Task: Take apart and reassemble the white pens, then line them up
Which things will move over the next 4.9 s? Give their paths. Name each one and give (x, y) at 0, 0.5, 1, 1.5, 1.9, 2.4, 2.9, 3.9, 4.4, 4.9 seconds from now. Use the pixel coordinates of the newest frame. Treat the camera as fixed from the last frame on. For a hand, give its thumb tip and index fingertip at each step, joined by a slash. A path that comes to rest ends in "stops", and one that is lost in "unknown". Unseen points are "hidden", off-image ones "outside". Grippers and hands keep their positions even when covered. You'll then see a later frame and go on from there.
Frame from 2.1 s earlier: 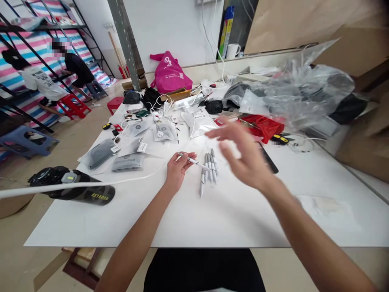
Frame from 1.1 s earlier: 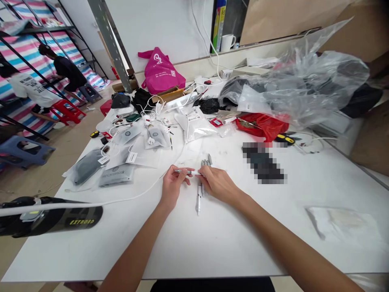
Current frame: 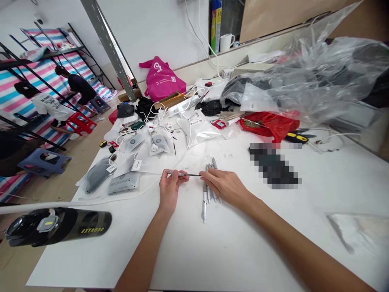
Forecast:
white pen with grey grip: (191, 174) (191, 172) (190, 171) (189, 171) (188, 171) (189, 171) (189, 172) (196, 177) (200, 179) (200, 179)
left hand: (177, 169)/(175, 174) (175, 168)/(174, 173) (170, 167)/(171, 172) (167, 167)/(167, 172) (168, 167)/(168, 172) (169, 168)/(169, 172) (169, 168)/(170, 172) (191, 176)/(190, 176) (197, 180)/(195, 176) (194, 178)/(193, 175)
right hand: (204, 179)/(202, 177) (206, 175)/(206, 176) (209, 173)/(209, 176) (209, 173)/(209, 174) (209, 173)/(209, 174) (209, 174)/(209, 174) (209, 174)/(208, 174) (203, 181)/(202, 178) stops

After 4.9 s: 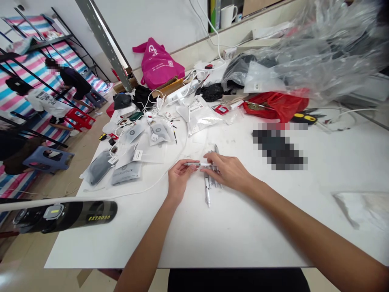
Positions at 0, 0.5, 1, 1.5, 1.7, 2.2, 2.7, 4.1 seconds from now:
white pen with grey grip: (202, 165) (200, 164) (206, 160) (241, 146) (250, 150) (247, 147) (235, 146) (219, 158)
white pen with grey grip: (207, 190) (207, 190) (207, 190) (207, 190) (205, 188) (198, 174) (183, 167) (195, 163)
left hand: (197, 164)/(195, 162) (195, 164)/(194, 162) (197, 167)/(194, 163) (212, 180)/(207, 171) (207, 178)/(207, 172) (200, 174)/(200, 172) (179, 160)/(183, 158) (183, 160)/(187, 154)
right hand: (205, 167)/(205, 164) (206, 166)/(207, 166) (209, 157)/(211, 159) (255, 121)/(252, 139) (266, 126)/(266, 143) (263, 124)/(261, 139) (238, 147)/(235, 143) (197, 166)/(200, 169)

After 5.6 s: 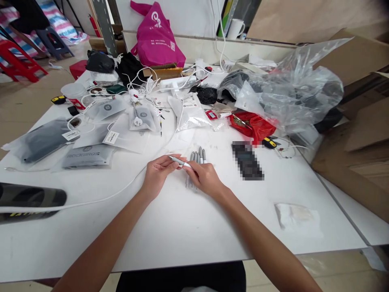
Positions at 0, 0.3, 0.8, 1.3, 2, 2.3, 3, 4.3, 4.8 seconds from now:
white pen with grey grip: (184, 164) (183, 165) (182, 166) (181, 165) (182, 165) (185, 163) (184, 160) (175, 152) (175, 154)
left hand: (180, 163)/(180, 155) (179, 163)/(177, 156) (176, 160)/(176, 160) (175, 158)/(174, 159) (172, 155)/(173, 159) (175, 158)/(172, 153) (177, 158)/(171, 163) (153, 147)/(154, 151) (156, 148)/(156, 151)
right hand: (185, 168)/(186, 171) (184, 169)/(185, 173) (182, 171)/(183, 172) (181, 169)/(183, 167) (181, 168)/(185, 176) (183, 167)/(185, 165) (186, 165)/(185, 160) (195, 159)/(191, 158) (194, 160)/(190, 159)

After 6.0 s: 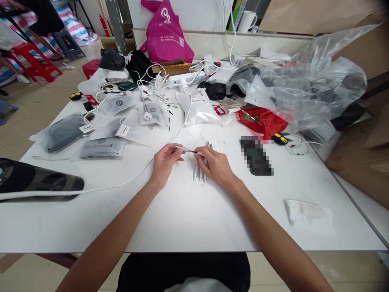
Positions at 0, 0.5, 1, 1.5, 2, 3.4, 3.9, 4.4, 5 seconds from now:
white pen with grey grip: (190, 151) (193, 155) (192, 154) (192, 154) (191, 153) (234, 147) (239, 149) (239, 142) (221, 160)
left hand: (183, 149)/(182, 147) (189, 154)/(188, 151) (187, 154)/(188, 151) (186, 153)/(186, 149) (184, 151)/(184, 148) (183, 149)/(187, 153) (185, 151)/(187, 156) (203, 184)/(206, 161) (203, 185)/(212, 171)
right hand: (197, 156)/(195, 153) (194, 158)/(196, 157) (194, 158)/(194, 156) (194, 157)/(193, 155) (195, 157)/(194, 154) (256, 124)/(244, 139) (261, 130)/(255, 145) (267, 122)/(252, 136) (218, 179)/(216, 163)

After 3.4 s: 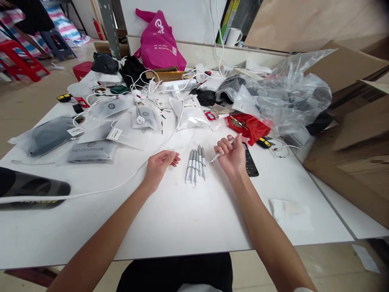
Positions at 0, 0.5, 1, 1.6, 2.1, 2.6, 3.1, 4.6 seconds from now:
white pen with grey grip: (223, 151) (228, 153) (227, 146) (211, 163) (205, 163) (205, 162) (205, 162) (205, 166)
left hand: (175, 153)/(179, 157) (177, 154)/(179, 159) (194, 186)/(197, 164) (195, 187)/(203, 174) (194, 185)/(200, 173) (194, 183)/(199, 171) (194, 183)/(197, 170) (196, 187)/(200, 169)
right hand: (241, 129)/(232, 143) (246, 135)/(242, 149) (251, 127)/(238, 140) (209, 181)/(207, 166) (202, 177)/(197, 165) (203, 173)/(198, 168) (200, 173)/(192, 163) (206, 184)/(199, 167)

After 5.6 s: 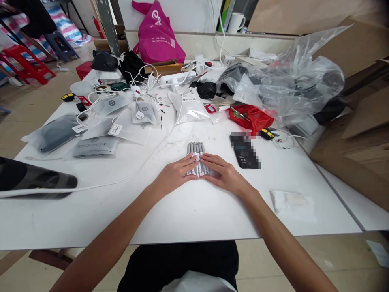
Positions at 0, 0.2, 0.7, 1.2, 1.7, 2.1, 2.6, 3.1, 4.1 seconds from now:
right hand: (203, 178)/(198, 160) (202, 178)/(197, 161) (202, 177)/(196, 162) (202, 177)/(197, 160) (207, 177)/(205, 155) (207, 177)/(205, 155) (207, 178)/(204, 155) (206, 177)/(205, 154) (205, 177)/(202, 156)

